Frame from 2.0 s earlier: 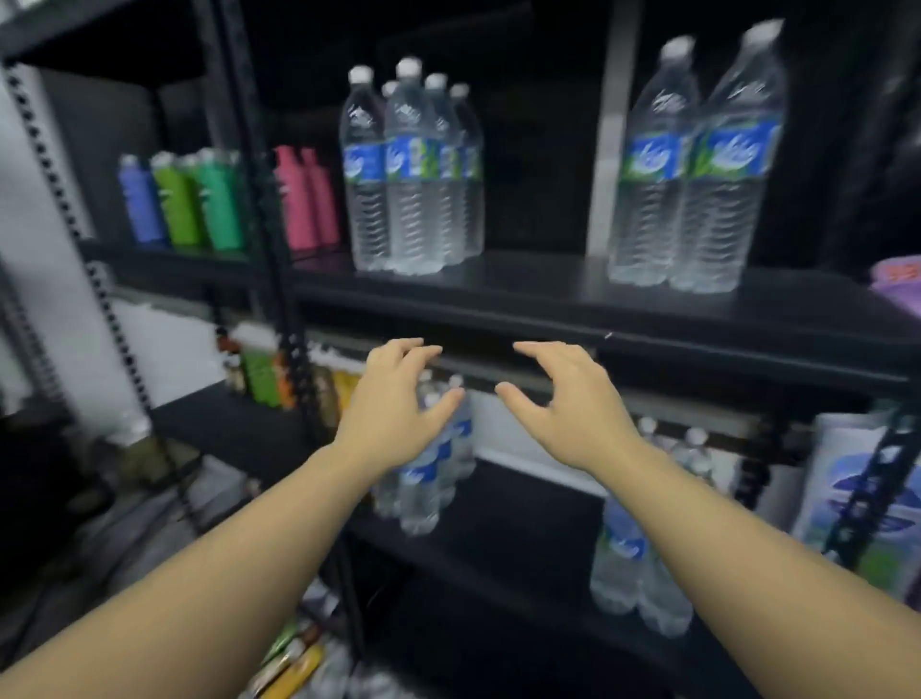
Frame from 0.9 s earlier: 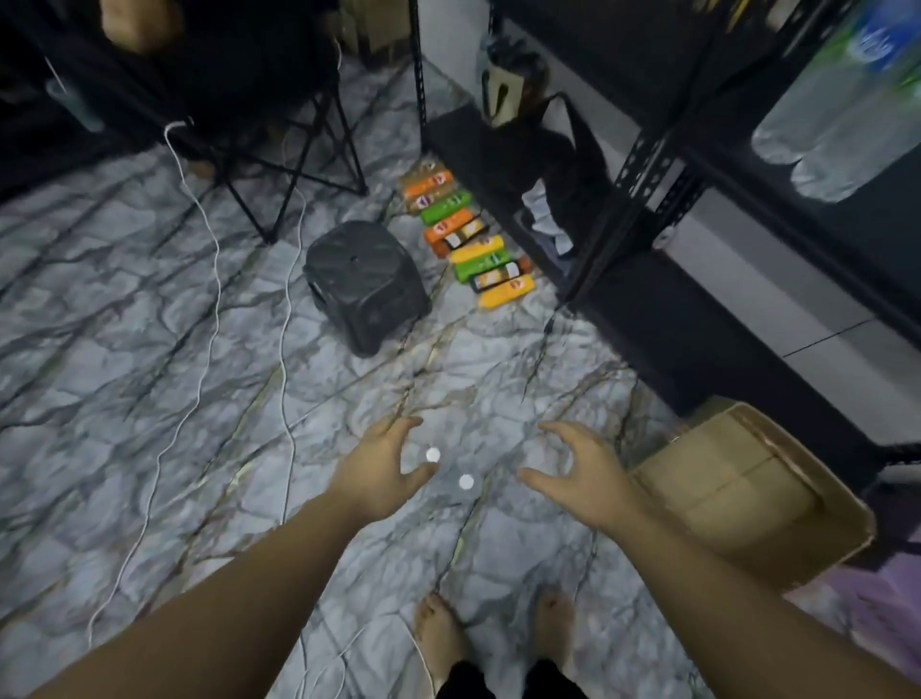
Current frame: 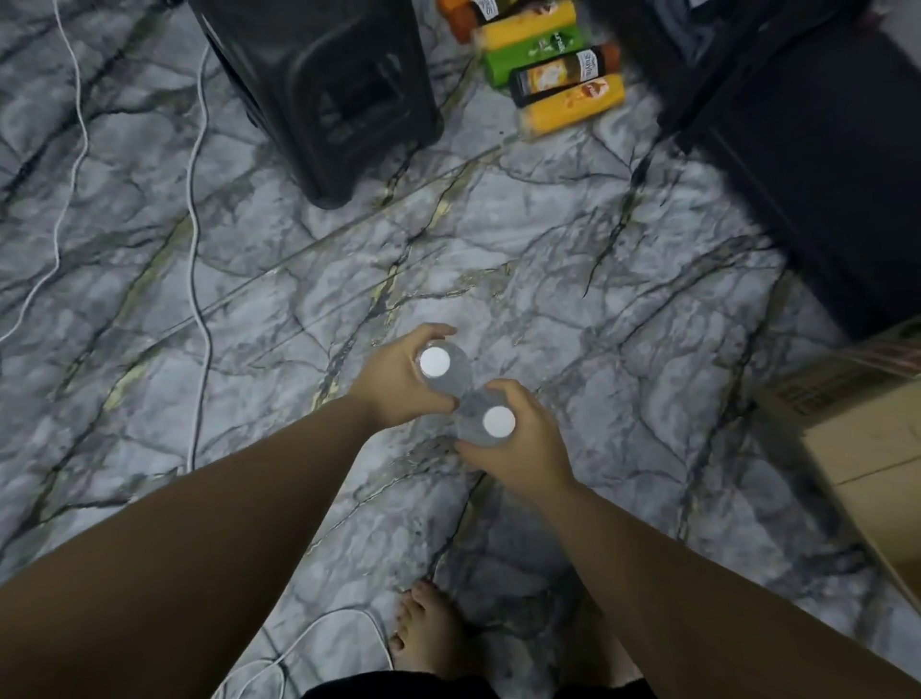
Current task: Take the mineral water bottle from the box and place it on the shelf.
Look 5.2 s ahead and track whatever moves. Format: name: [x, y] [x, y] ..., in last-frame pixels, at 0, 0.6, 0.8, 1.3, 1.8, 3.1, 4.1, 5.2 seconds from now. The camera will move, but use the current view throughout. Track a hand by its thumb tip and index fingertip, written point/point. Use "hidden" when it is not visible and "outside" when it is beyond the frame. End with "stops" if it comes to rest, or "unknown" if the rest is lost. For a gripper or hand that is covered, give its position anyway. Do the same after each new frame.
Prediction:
clear water bottle with blue label: [443, 370] [493, 365] hidden hidden hidden hidden hidden hidden
clear water bottle with blue label: [486, 418] [781, 417] hidden hidden hidden hidden hidden hidden
left hand: [450, 406]/[448, 341] [630, 466]/[527, 247] unknown
right hand: [457, 445]/[483, 398] [678, 428]/[771, 280] unknown

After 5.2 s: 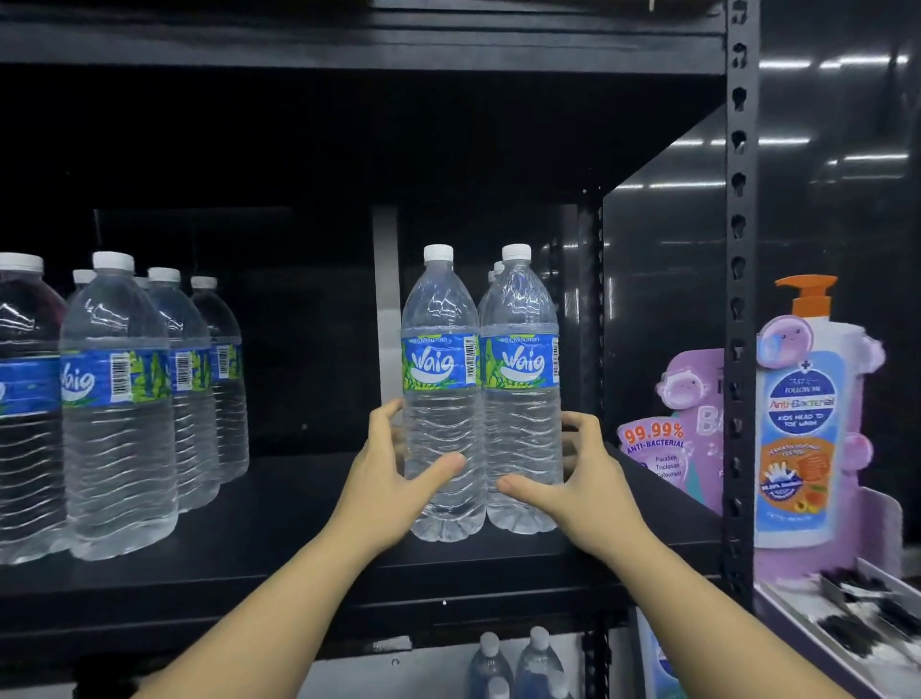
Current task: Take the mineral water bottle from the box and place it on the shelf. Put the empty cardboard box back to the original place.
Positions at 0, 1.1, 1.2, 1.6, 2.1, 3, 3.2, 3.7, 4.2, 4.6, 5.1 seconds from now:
left hand: [463, 465]/[412, 400] [463, 477]/[418, 416] [462, 476]/[419, 417] [463, 474]/[420, 417] [438, 551]/[390, 491] outside/[227, 672] outside outside outside outside outside
right hand: [499, 489]/[547, 419] [508, 492]/[542, 420] [508, 492]/[541, 420] [504, 492]/[541, 423] [527, 554]/[558, 511] outside/[508, 676] outside outside outside outside unknown

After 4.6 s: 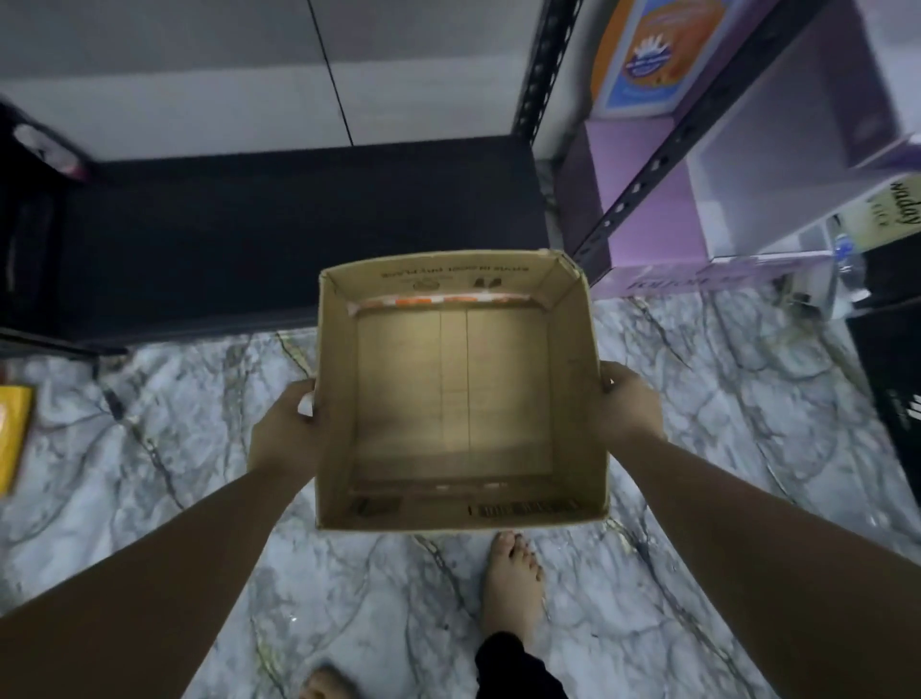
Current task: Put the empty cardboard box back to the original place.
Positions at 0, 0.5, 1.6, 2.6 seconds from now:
empty open cardboard box: [459, 391] [588, 499] outside outside
left hand: [330, 401]/[325, 384] [401, 434]/[401, 401] outside/[911, 302] outside/[885, 313]
right hand: [597, 384]/[584, 386] [792, 565]/[781, 531] outside outside

